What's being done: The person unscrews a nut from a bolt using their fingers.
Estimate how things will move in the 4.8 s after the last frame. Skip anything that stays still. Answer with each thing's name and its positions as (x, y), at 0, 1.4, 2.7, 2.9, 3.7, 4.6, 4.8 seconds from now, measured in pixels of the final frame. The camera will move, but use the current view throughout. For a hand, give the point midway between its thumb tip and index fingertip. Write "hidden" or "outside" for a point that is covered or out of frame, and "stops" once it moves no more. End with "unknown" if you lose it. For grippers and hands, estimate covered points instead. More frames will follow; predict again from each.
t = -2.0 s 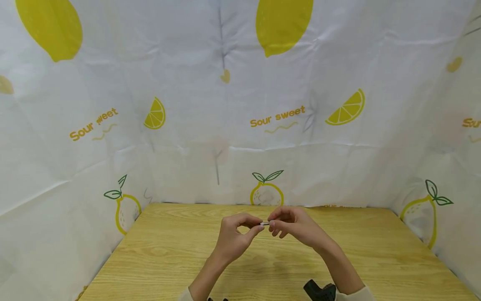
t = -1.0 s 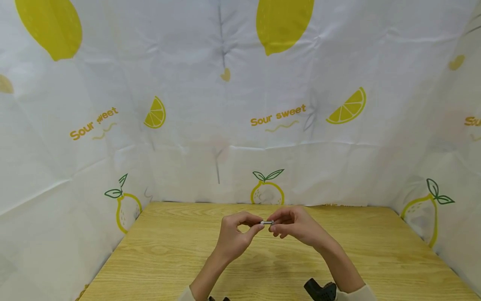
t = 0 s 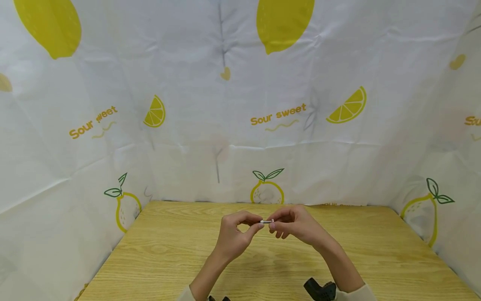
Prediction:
small silver bolt: (266, 222) (265, 221) (265, 220) (265, 220) (265, 219) (258, 235) (256, 241)
small silver nut: (273, 222) (272, 220) (271, 220) (271, 220) (274, 217) (284, 224) (284, 224)
left hand: (270, 225) (269, 223) (268, 222) (268, 222) (267, 221) (262, 236) (260, 242)
right hand: (274, 225) (275, 223) (275, 222) (274, 225) (278, 221) (287, 225) (287, 226)

